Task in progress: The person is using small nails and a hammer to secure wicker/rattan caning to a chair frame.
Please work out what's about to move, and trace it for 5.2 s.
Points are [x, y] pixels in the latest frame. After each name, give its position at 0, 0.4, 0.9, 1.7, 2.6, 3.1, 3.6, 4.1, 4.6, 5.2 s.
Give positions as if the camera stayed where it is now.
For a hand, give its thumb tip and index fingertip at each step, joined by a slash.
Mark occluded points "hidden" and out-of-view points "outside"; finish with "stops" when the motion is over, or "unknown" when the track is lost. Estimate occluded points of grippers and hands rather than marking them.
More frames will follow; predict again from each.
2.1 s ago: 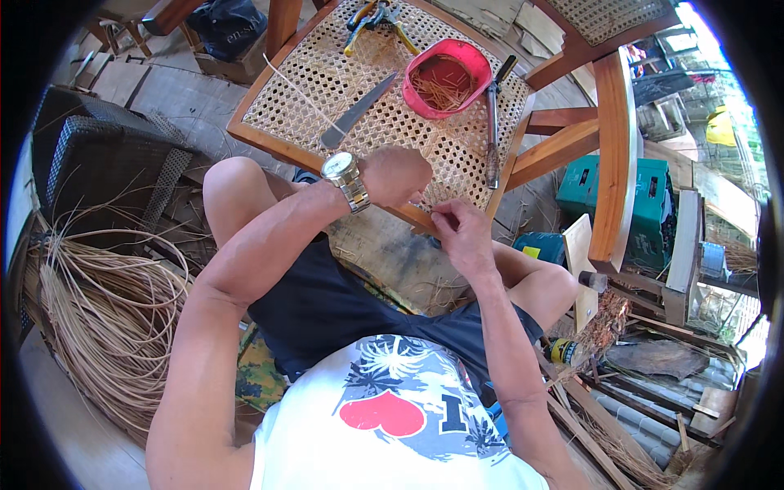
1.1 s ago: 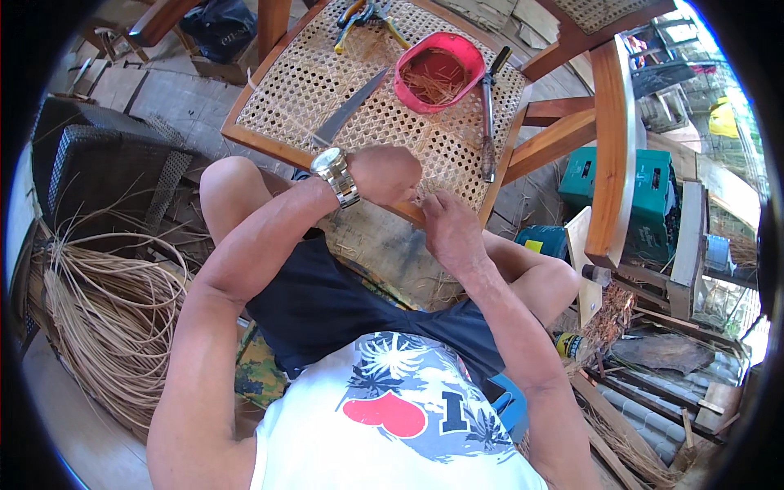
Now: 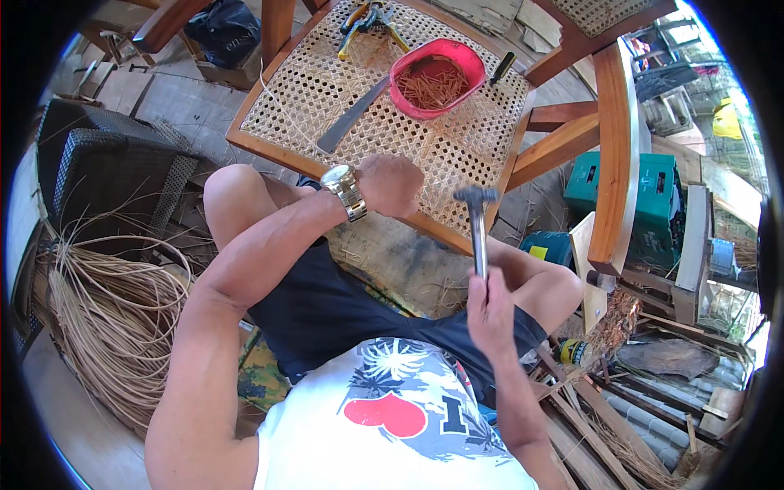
metal claw hammer: [479, 240] [463, 253] [463, 250] [461, 245] [499, 191] [486, 141] [496, 131] stops
thin rattan binding strip: [288, 115] [289, 121] [287, 121] [285, 122] [294, 119] [265, 120] [272, 93] [270, 95] [282, 86] [261, 75]
left hand: [405, 200]/[397, 197] [404, 201]/[395, 194] [405, 203]/[396, 196] [405, 201]/[398, 193] [434, 212]/[410, 188] [408, 174]/[391, 162] [360, 83]/[339, 87] [366, 84]/[341, 90] [371, 86]/[346, 91] [361, 90]/[339, 92]
right hand: [473, 275]/[473, 272] [465, 288]/[475, 261] [468, 286]/[477, 254] [469, 282]/[474, 253] [489, 215]/[499, 197] [488, 106]/[498, 89] [435, 92]/[438, 83] [446, 77]/[445, 78] [728, 182]/[726, 184] unknown

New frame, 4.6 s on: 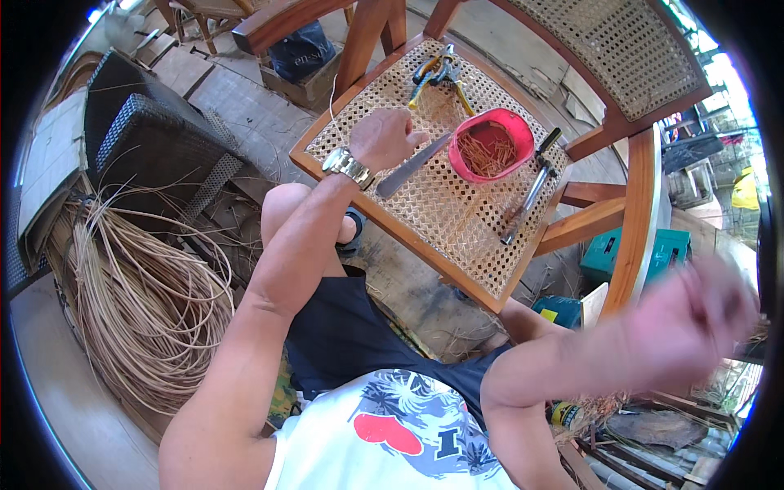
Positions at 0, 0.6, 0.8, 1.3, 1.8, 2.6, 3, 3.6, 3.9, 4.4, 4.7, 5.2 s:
thin rattan binding strip: [334, 120] [316, 104] [323, 118] [317, 122] [317, 122] [317, 122] [317, 122] [317, 122] [317, 122] [345, 113] [360, 139] [361, 140]
left hand: [417, 138]/[393, 138] [406, 140]/[386, 138] [411, 145]/[390, 143] [459, 265]/[484, 219] [457, 286]/[479, 260] [453, 281]/[466, 262] [462, 252]/[465, 245] [476, 239]/[476, 231] [464, 247]/[464, 237] [433, 245]/[430, 237] [459, 252]/[454, 244] [459, 248]/[459, 238]

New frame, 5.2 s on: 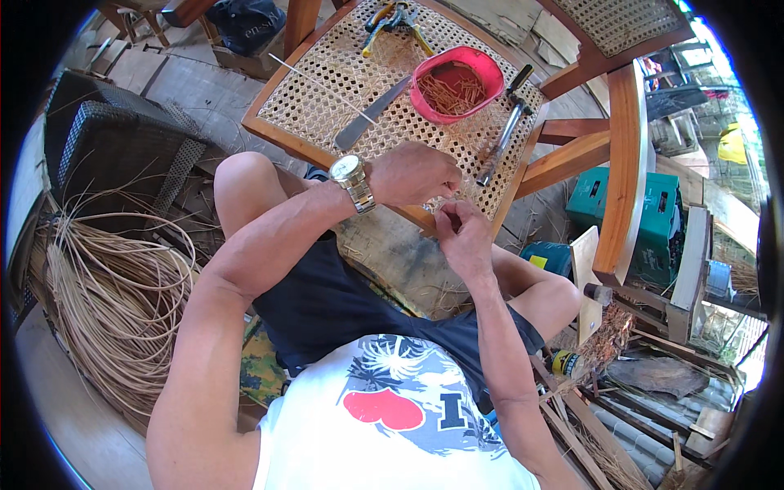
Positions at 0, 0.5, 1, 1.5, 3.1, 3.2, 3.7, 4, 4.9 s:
metal claw hammer: [503, 140] [503, 140] [503, 140] [507, 136] [462, 247] [455, 248] [489, 224] [517, 148] [511, 147]
thin rattan binding strip: [328, 92] [324, 90] [327, 90] [319, 101] [321, 99] [322, 100] [306, 106] [318, 109] [299, 69]
left hand: [446, 197]/[445, 187] [430, 193]/[430, 188] [414, 188]/[417, 184] [409, 207]/[408, 187] [408, 199]/[402, 184] [411, 198]/[403, 182] [428, 203]/[409, 181] [436, 214]/[418, 187] [377, 103]/[358, 91]
right hand: [440, 216]/[442, 213] [441, 214]/[443, 210] [437, 213]/[438, 209] [489, 146]/[512, 148] [459, 268]/[461, 239] [458, 266]/[459, 237] [484, 241]/[495, 213] [507, 166]/[519, 140] [432, 106]/[432, 97]

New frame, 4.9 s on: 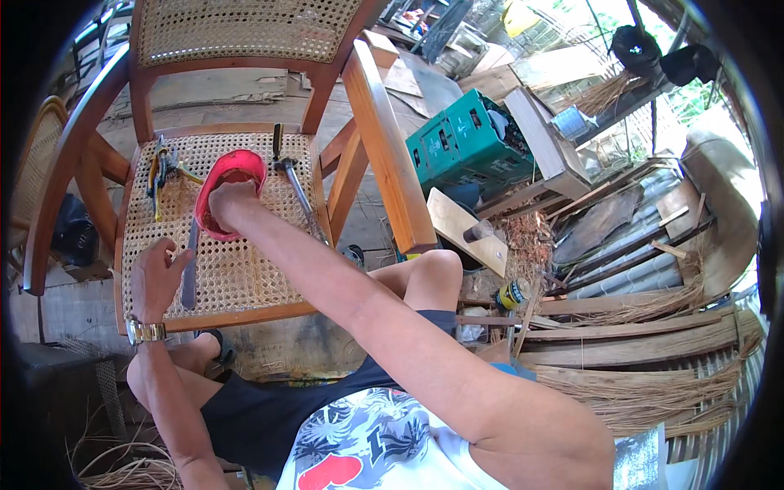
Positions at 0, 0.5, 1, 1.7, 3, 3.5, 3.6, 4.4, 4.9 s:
left hand: [186, 255]/[170, 253] [195, 249]/[187, 237] [202, 250]/[195, 233] [223, 255]/[210, 214] [199, 254]/[199, 236] [239, 259]/[235, 236] [249, 262]/[244, 239] [277, 288]/[273, 266] [273, 278]/[273, 267]
right hand: [227, 219]/[224, 211] [225, 206]/[224, 201] [226, 199]/[220, 195] [217, 228]/[218, 216] [527, 260]/[533, 266] [461, 280]/[459, 277] [449, 282]/[452, 273] [284, 270]/[279, 270] [286, 267]/[284, 268]

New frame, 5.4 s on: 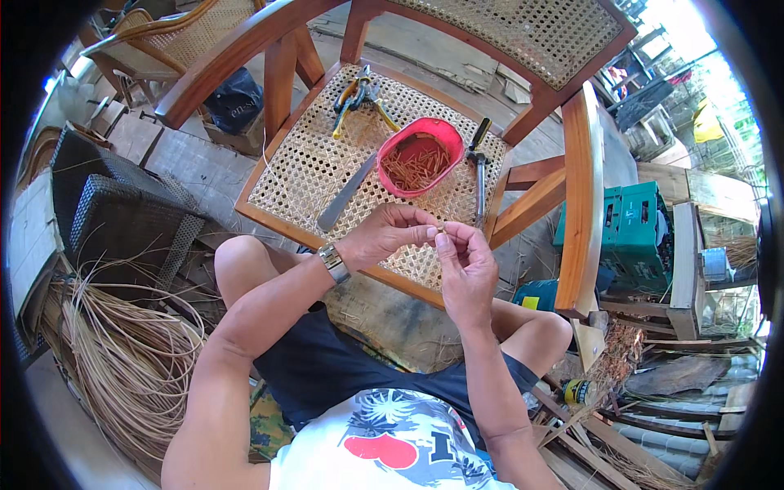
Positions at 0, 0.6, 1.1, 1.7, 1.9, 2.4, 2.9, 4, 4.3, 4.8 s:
metal claw hammer: [480, 196] [480, 196] [480, 196] [480, 196] [480, 196] [480, 196] [480, 196] [454, 249] [450, 277] [458, 309]
thin rattan binding strip: [270, 169] [270, 169] [277, 179] [297, 184] [299, 185] [299, 179] [305, 179] [288, 169] [283, 204] [283, 186]
left hand: [432, 232]/[440, 232] [431, 243]/[431, 240] [379, 265]/[377, 253] [412, 260]/[409, 256] [413, 255]/[410, 251] [390, 257]/[392, 255] [384, 260]/[383, 253] [408, 241]/[385, 231] [401, 254]/[380, 245] [390, 248]/[376, 241]
right hand: [440, 236]/[443, 228] [442, 240]/[443, 239] [420, 276]/[422, 273] [412, 275]/[413, 270] [414, 273]/[414, 268] [411, 274]/[412, 269] [408, 274]/[411, 268] [453, 255]/[450, 255] [447, 290]/[445, 288] [456, 323]/[462, 300]

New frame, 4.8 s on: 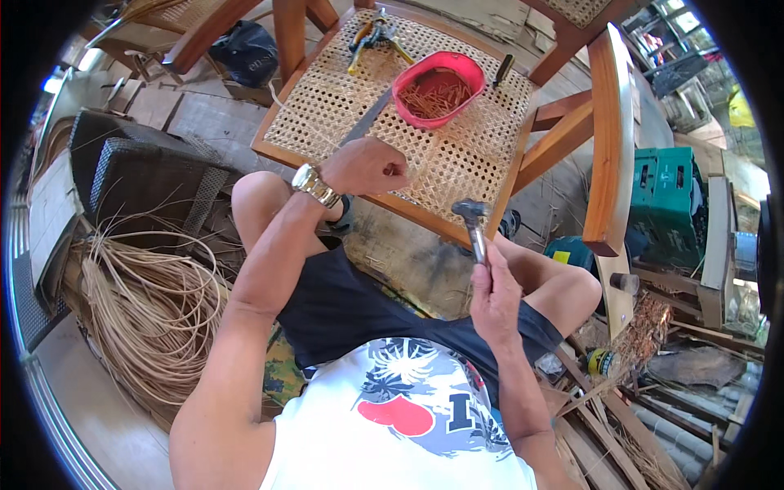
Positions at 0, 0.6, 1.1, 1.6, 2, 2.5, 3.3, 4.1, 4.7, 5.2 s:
metal claw hammer: [479, 250] [451, 238] [451, 234] [443, 235] [484, 190] [481, 184] [475, 172] stops
thin rattan binding strip: [295, 124] [291, 129] [293, 130] [295, 127] [292, 120] [282, 123] [280, 119] [284, 125] stops
left hand: [408, 185]/[394, 178] [397, 190]/[390, 187] [399, 186]/[388, 181] [405, 185]/[389, 180] [401, 188]/[385, 180] [390, 159]/[374, 153] [387, 141]/[375, 136] [405, 130]/[401, 98] [415, 147]/[418, 112] [411, 157]/[417, 130]
right hand: [476, 267]/[484, 241] [458, 258]/[459, 229] [457, 256]/[459, 224] [451, 258]/[450, 227] [482, 204]/[493, 182] [446, 109]/[455, 101] [453, 89]/[452, 84] [436, 94]/[435, 93] [418, 127]/[419, 126] [415, 136]/[411, 137]

